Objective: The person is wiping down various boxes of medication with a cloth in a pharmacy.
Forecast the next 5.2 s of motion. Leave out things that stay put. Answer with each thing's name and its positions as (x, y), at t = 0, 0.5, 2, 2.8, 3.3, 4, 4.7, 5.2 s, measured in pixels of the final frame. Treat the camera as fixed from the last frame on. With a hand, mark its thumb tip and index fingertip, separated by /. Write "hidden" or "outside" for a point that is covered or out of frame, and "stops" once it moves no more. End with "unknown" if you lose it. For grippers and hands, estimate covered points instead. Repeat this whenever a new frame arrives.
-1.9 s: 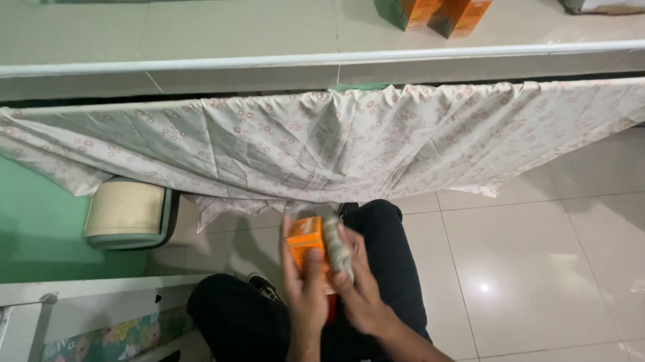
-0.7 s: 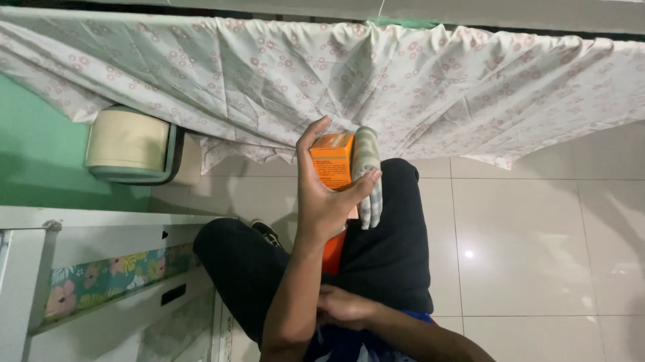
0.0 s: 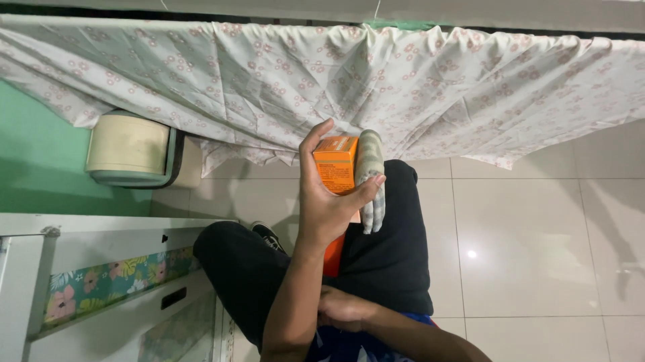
orange medicine box: (337, 171) (337, 171) (336, 180) (331, 206) (349, 208) (356, 204) (364, 202) (355, 210)
folded grey-green cloth: (371, 179) (371, 179) (366, 194) (364, 191) (367, 176) (324, 183) (330, 204) (327, 201)
left hand: (377, 184)/(331, 125) (378, 184)/(333, 125) (342, 181)/(319, 147) (311, 187)/(315, 158) (317, 188)/(331, 168) (340, 195)/(320, 176) (349, 204)/(336, 183) (338, 211)/(333, 169)
right hand: (312, 303)/(305, 302) (305, 299)/(303, 302) (355, 218)/(367, 173) (358, 209)/(360, 175) (377, 206)/(364, 173) (366, 197)/(348, 187) (357, 218)/(368, 184) (357, 221)/(360, 192)

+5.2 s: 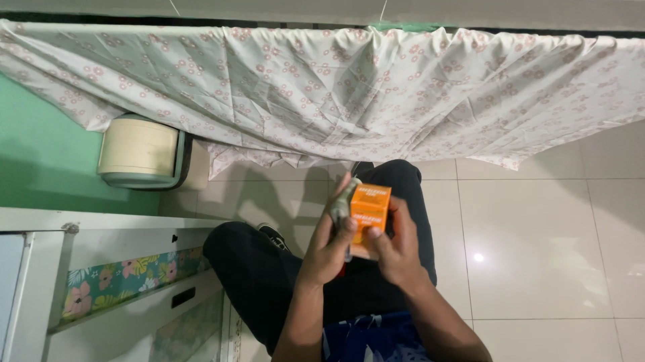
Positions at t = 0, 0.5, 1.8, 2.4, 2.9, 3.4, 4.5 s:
orange medicine box: (369, 218) (361, 223) (364, 218) (362, 216) (369, 217) (366, 218) (354, 217)
folded grey-green cloth: (342, 209) (335, 211) (341, 229) (340, 228) (345, 229) (342, 227) (330, 220)
left hand: (353, 220)/(347, 177) (348, 220)/(341, 177) (351, 234)/(342, 197) (350, 230)/(340, 195) (352, 232)/(349, 199) (354, 233)/(341, 197) (338, 227)/(328, 192)
right hand: (371, 229)/(373, 200) (362, 230)/(359, 208) (367, 219)/(360, 205) (361, 218)/(362, 205) (372, 217)/(367, 207) (368, 219)/(365, 204) (353, 236)/(372, 211)

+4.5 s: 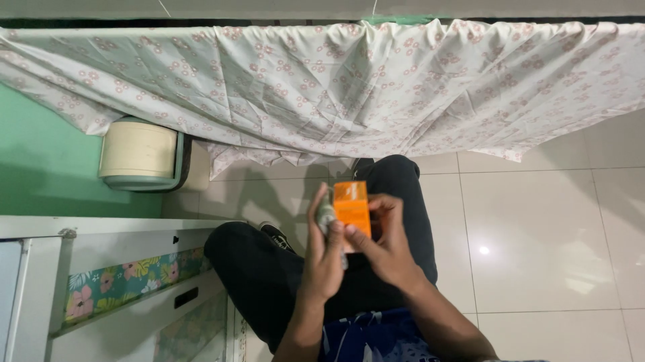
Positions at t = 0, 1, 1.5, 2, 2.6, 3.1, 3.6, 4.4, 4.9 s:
orange medicine box: (352, 213) (345, 219) (346, 220) (352, 208) (344, 221) (346, 220) (344, 227) (353, 210) (350, 222)
folded grey-green cloth: (326, 216) (316, 209) (318, 211) (329, 217) (319, 214) (322, 215) (315, 215) (330, 218) (325, 216)
left hand: (335, 224)/(325, 188) (326, 218)/(314, 185) (328, 221)/(319, 187) (348, 224)/(325, 188) (339, 223)/(312, 187) (339, 223)/(312, 188) (328, 222)/(313, 190) (341, 220)/(325, 190) (337, 221)/(320, 188)
right hand: (351, 232)/(369, 206) (348, 250)/(362, 208) (343, 245)/(361, 204) (347, 233)/(357, 188) (343, 241)/(349, 195) (346, 242)/(349, 197) (344, 245)/(344, 202) (351, 229)/(359, 191) (347, 239)/(355, 200)

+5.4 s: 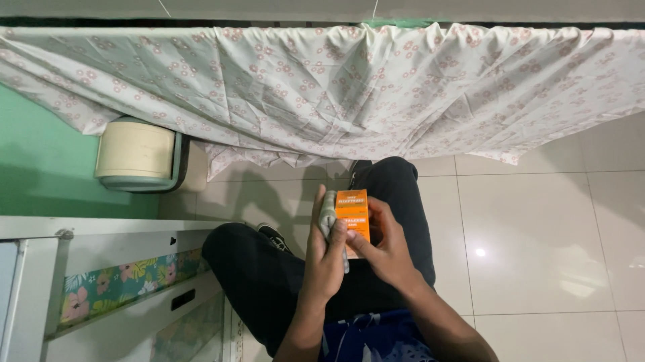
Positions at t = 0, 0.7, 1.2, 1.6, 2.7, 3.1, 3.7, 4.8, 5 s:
orange medicine box: (353, 221) (351, 223) (349, 225) (350, 224) (357, 216) (363, 212) (361, 215) (363, 214) (367, 211)
folded grey-green cloth: (329, 219) (327, 222) (323, 219) (325, 221) (334, 223) (339, 225) (337, 225) (340, 226) (343, 225)
left hand: (341, 225)/(324, 192) (339, 227)/(323, 195) (337, 225)/(322, 193) (341, 225)/(322, 195) (349, 228)/(331, 196) (352, 231)/(335, 199) (349, 229)/(333, 198) (352, 229)/(335, 199) (355, 231)/(339, 200)
right hand: (350, 236)/(357, 200) (346, 235)/(355, 202) (344, 239)/(350, 205) (345, 235)/(351, 202) (353, 229)/(360, 196) (356, 224)/(364, 192) (355, 226)/(362, 194) (356, 224)/(364, 194) (360, 221)/(369, 191)

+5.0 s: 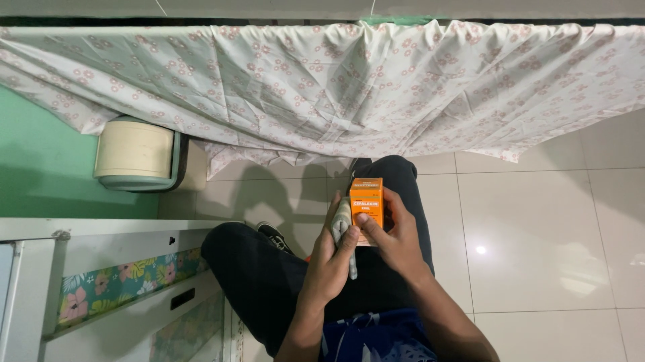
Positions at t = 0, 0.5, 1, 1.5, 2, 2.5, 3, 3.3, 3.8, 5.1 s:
orange medicine box: (367, 210) (365, 214) (361, 220) (366, 214) (368, 211) (364, 213) (353, 224) (348, 232) (363, 215) (360, 219)
folded grey-green cloth: (343, 224) (340, 225) (336, 221) (342, 225) (344, 227) (339, 226) (327, 221) (321, 216) (339, 226) (334, 220)
left hand: (355, 230)/(338, 199) (351, 228)/(337, 197) (348, 225)/(330, 192) (354, 231)/(337, 200) (356, 233)/(342, 201) (349, 231)/(336, 201) (337, 224)/(326, 192) (333, 218)/(317, 185) (351, 229)/(337, 197) (345, 225)/(335, 193)
right hand: (360, 220)/(368, 190) (358, 225)/(366, 193) (355, 231)/(361, 200) (359, 224)/(364, 195) (361, 223)/(368, 191) (356, 227)/(363, 195) (348, 238)/(352, 204) (337, 244)/(345, 208) (357, 227)/(363, 196) (353, 235)/(360, 201)

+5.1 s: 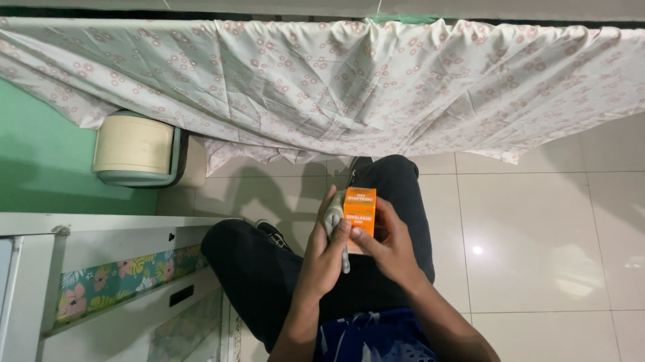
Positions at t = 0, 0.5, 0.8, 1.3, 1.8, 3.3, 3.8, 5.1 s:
orange medicine box: (360, 218) (359, 224) (371, 213) (367, 215) (368, 207) (367, 216) (355, 209) (358, 213)
left hand: (345, 223)/(335, 191) (347, 216)/(334, 181) (359, 222)/(344, 189) (355, 225)/(341, 192) (355, 227)/(340, 193) (354, 223)/(340, 189) (341, 212)/(324, 180) (344, 213)/(328, 180)
right hand: (353, 233)/(360, 199) (348, 238)/(359, 199) (360, 226)/(373, 190) (359, 231)/(369, 196) (360, 223)/(374, 189) (360, 228)/(368, 195) (351, 234)/(363, 192) (352, 229)/(361, 189)

